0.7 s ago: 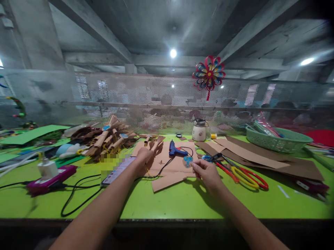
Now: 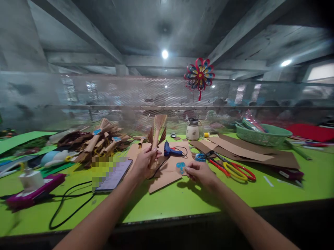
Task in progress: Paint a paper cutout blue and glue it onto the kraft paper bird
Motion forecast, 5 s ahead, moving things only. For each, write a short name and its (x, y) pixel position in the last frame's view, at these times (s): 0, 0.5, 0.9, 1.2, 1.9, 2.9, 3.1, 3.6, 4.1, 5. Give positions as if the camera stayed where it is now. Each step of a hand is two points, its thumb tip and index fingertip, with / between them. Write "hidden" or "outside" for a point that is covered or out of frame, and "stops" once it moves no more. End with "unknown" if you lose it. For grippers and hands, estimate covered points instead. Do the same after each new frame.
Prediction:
blue-painted paper cutout: (181, 168) (177, 177) (176, 167) (165, 149) (173, 177) stops
kraft paper bird: hidden (155, 143) (158, 144) (160, 144) (154, 146) (163, 146) (164, 146) (153, 143) (145, 144) (153, 145)
blue hot glue gun: (170, 151) (170, 151) (170, 151) (170, 151) (170, 151) (170, 151) (170, 151) (170, 151) (165, 151) (176, 144)
black-handled paintbrush: (210, 153) (210, 153) (210, 153) (210, 153) (210, 153) (202, 149) (207, 149) (208, 153) stops
right hand: (182, 169)/(186, 174) (181, 177)/(185, 181) (180, 168)/(184, 173) (170, 150)/(174, 156) (177, 175)/(183, 178) (197, 149)/(200, 152) (201, 147)/(205, 152) (212, 146)/(213, 147) (174, 158)/(173, 155) (179, 152)/(177, 149)

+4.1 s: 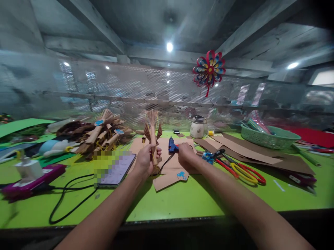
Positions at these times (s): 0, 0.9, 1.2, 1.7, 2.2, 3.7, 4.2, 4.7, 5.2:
kraft paper bird: (153, 138) (161, 139) (164, 139) (166, 139) (167, 140) (167, 141) stops
blue hot glue gun: (173, 147) (194, 140) (196, 138) (193, 143) (191, 144) (188, 146) stops
right hand: (180, 154)/(179, 151) (191, 149)/(188, 146) (190, 150)/(187, 147) (188, 152)/(186, 158) stops

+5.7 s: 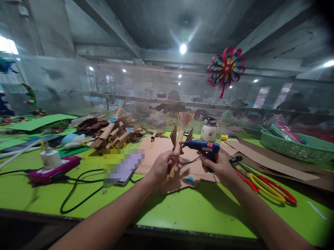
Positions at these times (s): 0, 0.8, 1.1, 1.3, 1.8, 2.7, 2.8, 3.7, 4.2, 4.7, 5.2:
right hand: (198, 157)/(197, 158) (199, 156)/(197, 159) (198, 158)/(196, 159) (198, 156)/(196, 158) (197, 157)/(195, 160) (197, 157)/(195, 160) (197, 156)/(196, 158) (198, 158)/(198, 160) (198, 158)/(199, 162) (198, 157)/(202, 163) (197, 159)/(199, 163)

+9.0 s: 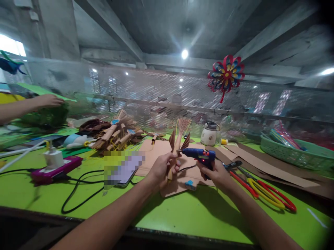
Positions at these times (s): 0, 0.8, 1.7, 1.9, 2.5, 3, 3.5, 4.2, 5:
kraft paper bird: (177, 147) (178, 147) (159, 135) (162, 138) (167, 141) (176, 150) (178, 151) (179, 150) (186, 154)
blue hot glue gun: (200, 155) (201, 156) (187, 139) (180, 146) (187, 150) stops
left hand: (176, 157)/(180, 157) (177, 157)/(179, 159) (163, 147)/(164, 147) (165, 148)/(166, 148) (168, 151)/(171, 149) (176, 162)/(176, 164) (178, 166)/(178, 168) (179, 165)/(180, 166) (187, 165)/(185, 169)
right hand: (196, 163)/(198, 165) (195, 164)/(199, 168) (188, 145)/(189, 143) (181, 151)/(184, 145) (198, 178)/(203, 187) (196, 184)/(199, 190) (195, 190)/(188, 182) (196, 192)/(191, 181) (197, 190)/(187, 178)

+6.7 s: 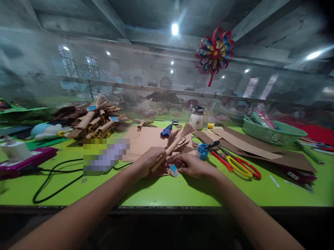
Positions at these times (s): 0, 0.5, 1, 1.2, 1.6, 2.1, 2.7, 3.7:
blue-painted paper cutout: (173, 170) (175, 170) (176, 170) (176, 166) (177, 141) (169, 138) stops
kraft paper bird: hidden (175, 149) (172, 146) (166, 139) (166, 131) (168, 131) stops
right hand: (179, 171)/(168, 163) (180, 171)/(175, 168) (182, 168)/(180, 170) (180, 165)/(180, 166) (181, 143)/(182, 143) (174, 138)/(176, 140) (174, 139)/(174, 141) (175, 139)/(173, 141)

